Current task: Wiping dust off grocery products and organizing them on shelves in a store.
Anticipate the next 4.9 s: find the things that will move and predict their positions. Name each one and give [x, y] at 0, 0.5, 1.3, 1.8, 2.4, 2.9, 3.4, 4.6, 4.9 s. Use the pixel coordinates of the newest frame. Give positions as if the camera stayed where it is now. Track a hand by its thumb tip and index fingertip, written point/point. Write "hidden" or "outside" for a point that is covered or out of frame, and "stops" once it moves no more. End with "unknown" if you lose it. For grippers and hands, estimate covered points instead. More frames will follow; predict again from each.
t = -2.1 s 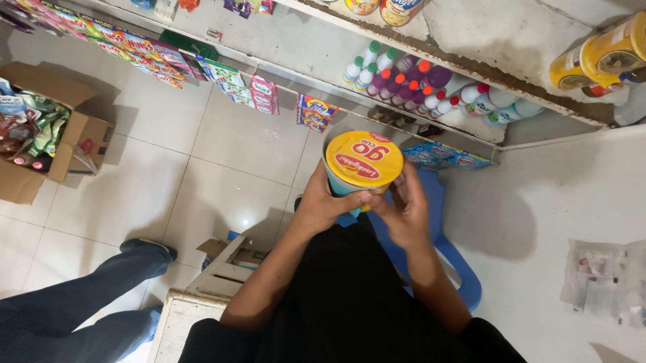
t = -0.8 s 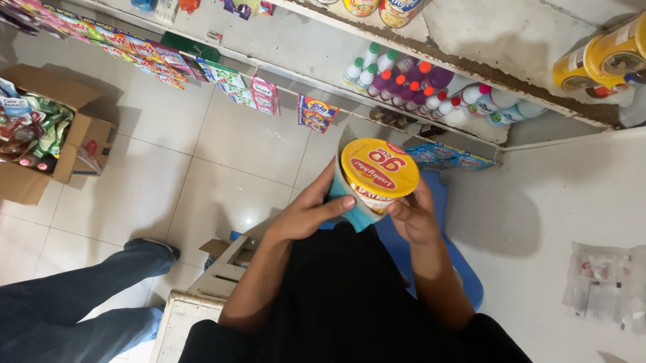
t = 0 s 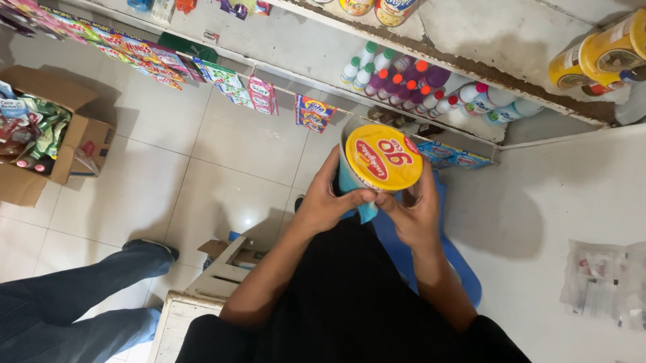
yellow instant noodle cup: [382, 163] [379, 171] [374, 151] [390, 145] [401, 139] [363, 131] [346, 134] [403, 141] [414, 134]
blue and grey cleaning cloth: [352, 187] [351, 193] [358, 180] [374, 170] [382, 159] [342, 147] [322, 149] [368, 147] [389, 145]
left hand: [374, 201]/[362, 144] [373, 215]/[360, 158] [348, 161]/[348, 128] [413, 185]/[370, 116] [417, 171]/[386, 122] [371, 161]/[349, 114] [350, 162]/[330, 116] [384, 142]/[386, 115] [402, 138]/[397, 110]
right hand: [372, 198]/[401, 151] [382, 208]/[406, 158] [375, 189]/[399, 136] [399, 177]/[403, 135] [406, 171]/[411, 132] [370, 160]/[381, 122] [351, 161]/[364, 124] [400, 175]/[412, 132] [405, 166]/[424, 124]

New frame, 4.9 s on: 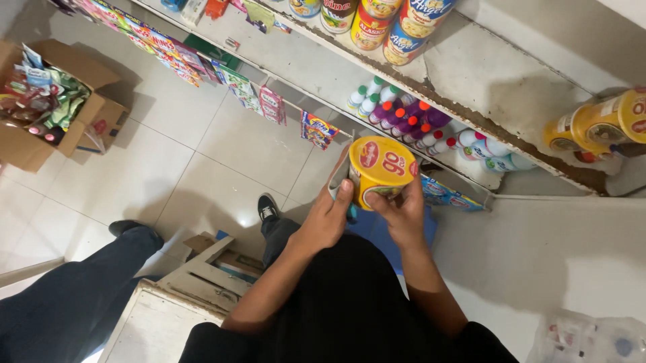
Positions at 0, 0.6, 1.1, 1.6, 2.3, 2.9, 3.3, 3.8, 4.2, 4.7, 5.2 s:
yellow instant noodle cup: [382, 171] [383, 172] [383, 171] [383, 168] [391, 166] [394, 165] [399, 163] [396, 169] stops
blue and grey cleaning cloth: [340, 180] [342, 182] [340, 178] [344, 175] [348, 176] [354, 174] [357, 175] [352, 176] stops
left hand: [349, 177]/[356, 148] [353, 174]/[358, 172] [352, 175]/[349, 196] [353, 172]/[354, 192] [351, 186]/[361, 152] [351, 195]/[362, 154] [354, 197]/[365, 151] [354, 194]/[363, 151] [355, 194]/[365, 151] [357, 195]/[364, 151] [352, 196]/[362, 155]
right hand: [367, 201]/[393, 163] [360, 202]/[393, 167] [359, 199]/[393, 164] [359, 198]/[395, 162] [362, 192]/[411, 154] [364, 196]/[415, 157] stops

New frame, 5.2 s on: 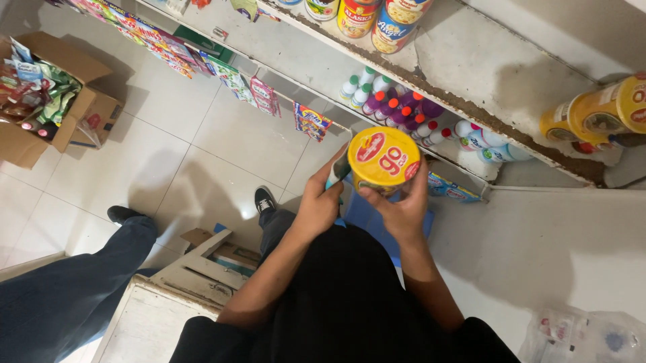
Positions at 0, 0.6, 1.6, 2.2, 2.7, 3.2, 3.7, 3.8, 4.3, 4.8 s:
yellow instant noodle cup: [384, 160] [388, 157] [376, 159] [354, 168] [328, 156] [283, 172] [294, 170] [303, 163] [326, 175] [339, 163]
blue and grey cleaning cloth: [339, 169] [341, 168] [333, 170] [310, 170] [283, 162] [245, 170] [246, 170] [253, 168] [278, 177] [294, 166]
left hand: [340, 190]/[350, 147] [338, 194]/[349, 151] [334, 192]/[343, 147] [317, 187]/[327, 138] [281, 188]/[294, 139] [246, 189]/[263, 146] [248, 191]/[260, 144] [250, 192]/[262, 145] [285, 194]/[293, 147] [296, 189]/[303, 142]
right hand: [353, 192]/[407, 148] [358, 184]/[411, 144] [344, 188]/[402, 145] [340, 204]/[369, 160] [298, 183]/[354, 148] [260, 205]/[307, 156] [269, 195]/[308, 163] [276, 188]/[316, 156] [310, 208]/[337, 170] [317, 191]/[351, 155]

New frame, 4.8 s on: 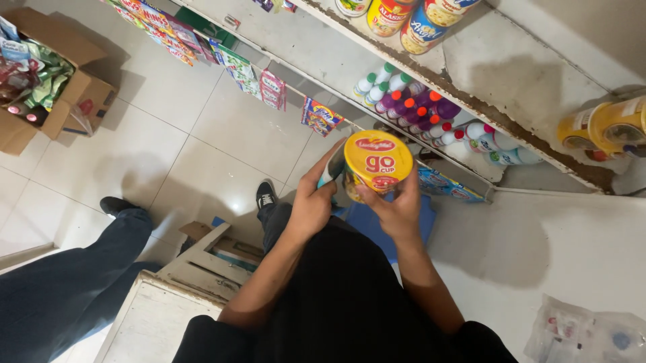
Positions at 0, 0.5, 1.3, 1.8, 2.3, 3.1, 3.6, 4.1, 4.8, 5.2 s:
yellow instant noodle cup: [378, 165] [385, 164] [392, 171] [394, 171] [401, 171] [394, 169] [399, 171] [399, 169] [398, 174] [393, 172]
blue and grey cleaning cloth: [333, 167] [338, 167] [341, 156] [351, 161] [355, 165] [348, 161] [351, 167] [350, 162] [354, 167] [349, 170]
left hand: [334, 191]/[344, 143] [338, 192]/[351, 142] [337, 186]/[346, 150] [350, 189]/[361, 150] [350, 189]/[366, 157] [344, 186]/[356, 166] [348, 192]/[362, 160] [346, 183]/[360, 160] [354, 187]/[367, 161] [352, 192]/[362, 151]
right hand: [354, 193]/[388, 158] [355, 193]/[398, 152] [372, 200]/[403, 165] [375, 194]/[405, 165] [382, 192]/[410, 165] [370, 190]/[404, 164] [378, 190]/[408, 163] [376, 194]/[409, 167] [375, 199]/[407, 170] [368, 195]/[403, 166]

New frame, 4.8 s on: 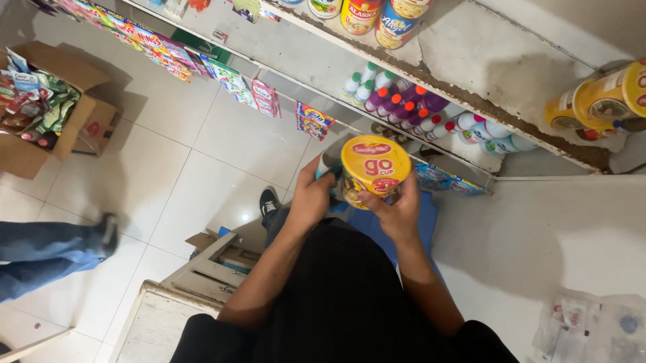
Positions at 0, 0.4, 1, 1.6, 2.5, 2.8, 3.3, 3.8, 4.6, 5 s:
yellow instant noodle cup: [374, 169] [368, 168] [367, 166] [358, 177] [306, 201] [327, 188] [334, 186] [347, 190] [326, 186] [342, 179]
blue and grey cleaning cloth: [331, 165] [326, 169] [325, 174] [316, 186] [273, 207] [279, 196] [296, 192] [303, 186] [288, 192] [290, 182]
left hand: [332, 186]/[344, 159] [330, 190]/[339, 150] [328, 193]/[336, 152] [318, 200]/[330, 160] [274, 224]/[287, 184] [279, 216]/[292, 174] [293, 207]/[308, 167] [297, 206]/[313, 168] [291, 207]/[306, 168] [284, 204]/[300, 163]
right hand: [352, 196]/[384, 166] [344, 192]/[377, 162] [353, 198]/[386, 151] [341, 212]/[383, 162] [287, 240]/[340, 187] [301, 220]/[341, 184] [309, 221]/[350, 178] [318, 224]/[365, 182] [299, 219]/[343, 179] [311, 211]/[355, 177]

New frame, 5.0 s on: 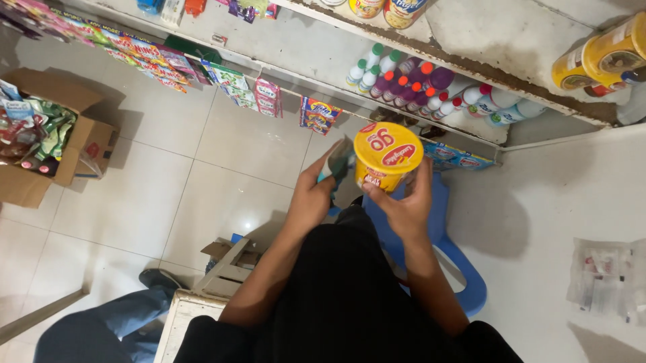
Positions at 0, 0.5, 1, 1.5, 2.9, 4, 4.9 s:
yellow instant noodle cup: [387, 156] [387, 157] [383, 159] [374, 173] [380, 169] [376, 175] [391, 160]
blue and grey cleaning cloth: [336, 164] [342, 167] [340, 170] [334, 178] [337, 176] [335, 174] [344, 170]
right hand: [358, 192]/[400, 153] [358, 188]/[399, 154] [352, 189]/[399, 154] [350, 209]/[390, 159] [363, 202]/[415, 148] [356, 211]/[398, 148] [356, 187]/[409, 145]

